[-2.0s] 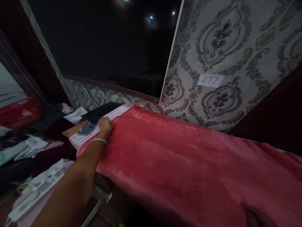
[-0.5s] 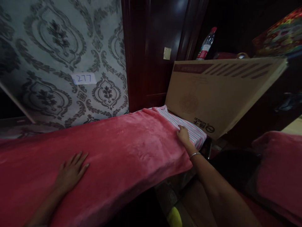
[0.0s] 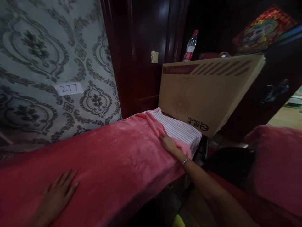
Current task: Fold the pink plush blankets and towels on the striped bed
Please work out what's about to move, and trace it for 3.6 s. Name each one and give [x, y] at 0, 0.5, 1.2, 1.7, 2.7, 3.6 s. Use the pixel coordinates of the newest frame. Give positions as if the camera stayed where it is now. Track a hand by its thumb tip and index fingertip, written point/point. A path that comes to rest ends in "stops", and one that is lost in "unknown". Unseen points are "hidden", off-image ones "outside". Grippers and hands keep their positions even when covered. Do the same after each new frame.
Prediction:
pink plush towel: [92, 173] [95, 168] [112, 157] [114, 151] [104, 157] [104, 158]
left hand: [75, 185]/[77, 171] [75, 184]/[78, 169] [136, 142]/[136, 136] [137, 144]/[137, 138] stops
right hand: [161, 140]/[159, 141] [167, 131]/[166, 132] [174, 117]/[174, 117] [166, 116]/[166, 116] [157, 115]/[158, 115] [153, 116]/[152, 113]

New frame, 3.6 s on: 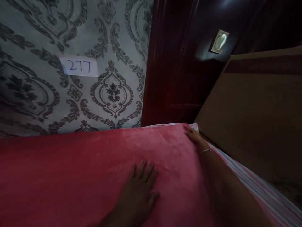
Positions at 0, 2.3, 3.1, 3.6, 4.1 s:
pink plush towel: [99, 177] [121, 195] [122, 183] [123, 173] [123, 173]
left hand: [157, 193]/[158, 171] [157, 182]/[157, 165] [156, 182]/[157, 165] [156, 186]/[159, 167] [157, 188]/[159, 170]
right hand: [185, 132]/[184, 126] [294, 213]/[295, 216] [244, 174]/[243, 177] [207, 156]/[205, 147] [189, 142]/[191, 137]

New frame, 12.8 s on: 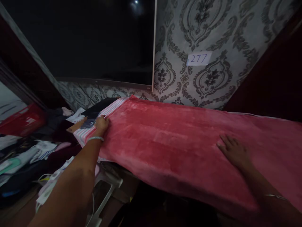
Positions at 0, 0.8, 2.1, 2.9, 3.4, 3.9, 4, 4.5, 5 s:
pink plush towel: [196, 148] [200, 148] [201, 147] [201, 146] [198, 146] [189, 139] [192, 140] [199, 146] [213, 161]
left hand: [108, 119]/[105, 117] [109, 118]/[110, 114] [109, 119]/[111, 117] [107, 118]/[109, 116] unknown
right hand: [220, 143]/[220, 136] [175, 138]/[175, 136] [176, 135]/[174, 137] [172, 136]/[172, 136] [175, 134]/[175, 138] [176, 135]/[173, 138] [176, 135]/[173, 138] [177, 132]/[175, 136] [193, 132]/[187, 132]

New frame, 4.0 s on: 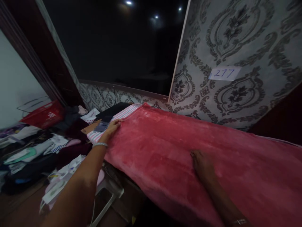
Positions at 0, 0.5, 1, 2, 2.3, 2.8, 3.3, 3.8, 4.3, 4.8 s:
pink plush towel: [215, 164] [225, 175] [249, 202] outside outside [284, 211] outside outside outside [293, 175]
left hand: [121, 124]/[123, 123] [120, 120]/[121, 119] [111, 104]/[114, 104] [114, 50]/[115, 49] [118, 36]/[119, 35] unknown
right hand: [193, 153]/[189, 156] [196, 151]/[192, 154] [219, 156]/[209, 154] outside unknown

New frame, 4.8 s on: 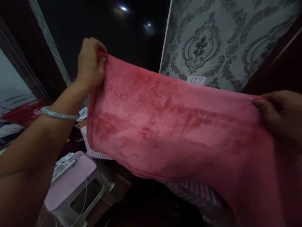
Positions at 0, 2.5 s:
pink plush towel: [203, 136] [188, 144]
left hand: [103, 62]/[108, 54] [115, 133]/[112, 135]
right hand: [243, 99]/[241, 103] [190, 154]/[181, 146]

